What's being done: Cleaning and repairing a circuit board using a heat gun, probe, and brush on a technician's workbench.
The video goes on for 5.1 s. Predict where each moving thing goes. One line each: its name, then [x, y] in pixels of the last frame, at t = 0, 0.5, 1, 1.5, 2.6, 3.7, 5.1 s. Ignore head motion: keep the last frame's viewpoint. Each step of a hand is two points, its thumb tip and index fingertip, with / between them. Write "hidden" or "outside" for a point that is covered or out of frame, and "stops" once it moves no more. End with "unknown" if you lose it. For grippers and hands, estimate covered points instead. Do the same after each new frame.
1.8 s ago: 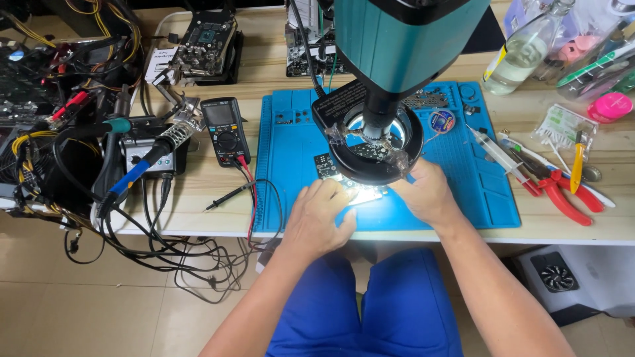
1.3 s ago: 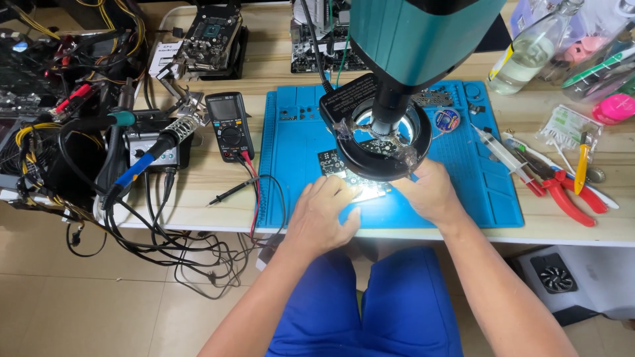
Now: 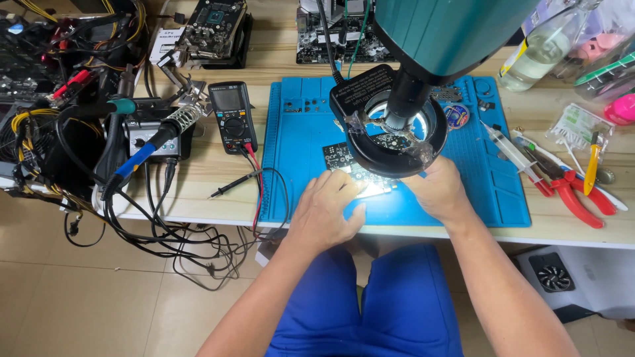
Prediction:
black hot air gun: [114, 139] [114, 139] [114, 139] [114, 139] [114, 139] [95, 154] hidden
black tweezers: [422, 174] [421, 174] [422, 175] [422, 176] [427, 173] [478, 175] [478, 175]
left hand: [364, 205]/[351, 203] [364, 206]/[352, 202] [361, 203]/[352, 197] [355, 196]/[349, 200] [355, 196]/[351, 198] [110, 169]/[93, 175] unknown
right hand: [390, 165]/[391, 161] [392, 167]/[392, 162] [391, 166]/[391, 161] [390, 167]/[392, 162] [394, 162]/[397, 158] [483, 174]/[498, 156] outside

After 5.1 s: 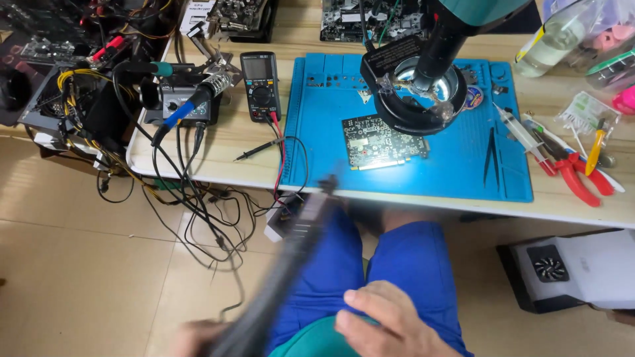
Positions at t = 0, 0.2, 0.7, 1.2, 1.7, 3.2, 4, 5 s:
black hot air gun: hidden [373, 282] [505, 233] [490, 190] [497, 181] [493, 169] [493, 173] [493, 177]
right hand: [345, 324]/[347, 318] [366, 293]/[374, 287] [472, 219]/[509, 206] [434, 173]/[449, 155] [437, 173]/[455, 165] [445, 167]/[454, 151] [439, 169]/[454, 157] [440, 173]/[459, 155]

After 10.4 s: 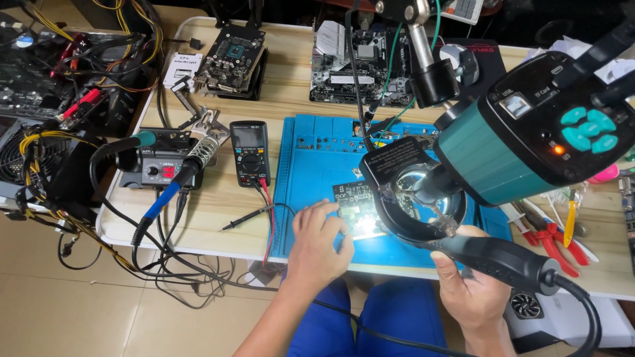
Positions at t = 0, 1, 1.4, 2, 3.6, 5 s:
black hot air gun: [484, 257] [485, 258] [485, 258] [402, 323] hidden [334, 253]
blue-handled soldering iron: [167, 194] [167, 194] [167, 194] [167, 194] [398, 271] [465, 268]
left hand: [345, 235]/[341, 234] [345, 236]/[341, 235] [344, 236]/[341, 234] [346, 291]/[358, 284] unknown
right hand: [437, 256]/[448, 242] [438, 256]/[451, 239] [436, 256]/[450, 238] [381, 320]/[393, 298] [376, 273]/[378, 259] [432, 247]/[431, 247]

